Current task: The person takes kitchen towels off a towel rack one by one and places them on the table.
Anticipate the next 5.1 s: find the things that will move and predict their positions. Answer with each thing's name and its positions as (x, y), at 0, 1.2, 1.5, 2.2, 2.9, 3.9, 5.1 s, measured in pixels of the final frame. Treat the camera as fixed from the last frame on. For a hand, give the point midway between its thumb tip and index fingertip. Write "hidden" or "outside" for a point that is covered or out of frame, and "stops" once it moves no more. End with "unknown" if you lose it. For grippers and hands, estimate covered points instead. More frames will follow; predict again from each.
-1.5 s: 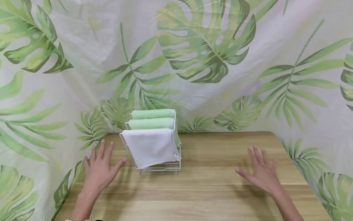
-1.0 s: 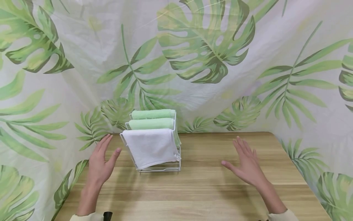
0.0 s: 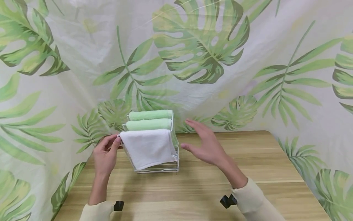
white towel: (149, 148) (149, 148) (149, 148) (148, 148) (147, 129) (162, 107) (211, 127)
right hand: (176, 133) (142, 131) (139, 132) (139, 129) (139, 107) (158, 82) (206, 104)

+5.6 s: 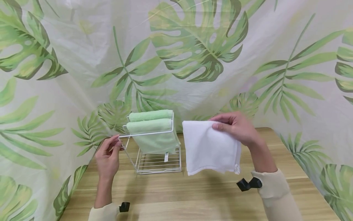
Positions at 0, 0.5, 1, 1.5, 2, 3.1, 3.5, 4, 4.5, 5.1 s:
white towel: (212, 147) (207, 164) (205, 178) (202, 180) (202, 174) stops
right hand: (204, 125) (198, 144) (195, 157) (194, 160) (193, 152) (189, 149) (178, 130) (160, 113) (149, 115) (141, 119)

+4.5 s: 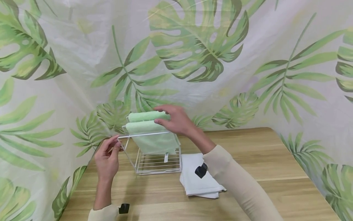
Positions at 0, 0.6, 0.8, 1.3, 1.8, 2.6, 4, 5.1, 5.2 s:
light green towel with tag: (153, 136) (153, 136) (153, 136) (153, 136) (153, 138) (151, 134) (145, 107) (170, 103) (177, 101)
right hand: (148, 115) (141, 119) (140, 120) (140, 125) (141, 126) (141, 120) (140, 89) (166, 81) (172, 80)

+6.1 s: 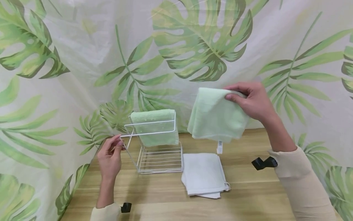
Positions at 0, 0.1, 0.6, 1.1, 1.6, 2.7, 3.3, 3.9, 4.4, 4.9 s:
light green towel with tag: (219, 114) (222, 118) (231, 139) (241, 155) (248, 169) (245, 178) stops
right hand: (217, 95) (219, 99) (223, 122) (234, 138) (242, 151) (234, 155) (228, 155) (228, 155) (224, 149) (202, 135)

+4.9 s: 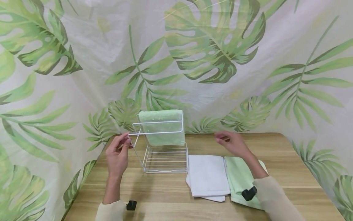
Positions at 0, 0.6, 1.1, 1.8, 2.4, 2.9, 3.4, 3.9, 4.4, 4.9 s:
right hand: (208, 137) (184, 125) (172, 112) (156, 100) (147, 101) (147, 112) (149, 115) (152, 115) (153, 113) (154, 104)

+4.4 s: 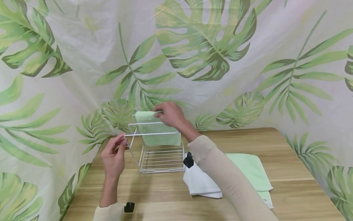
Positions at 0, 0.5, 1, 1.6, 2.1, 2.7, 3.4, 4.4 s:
light green towel: (158, 128) (156, 122) (153, 112) (154, 95) (157, 84) (192, 90) (234, 111) (277, 151)
right hand: (147, 113) (148, 104) (146, 92) (150, 73) (157, 59) (187, 66) (228, 88) (271, 130)

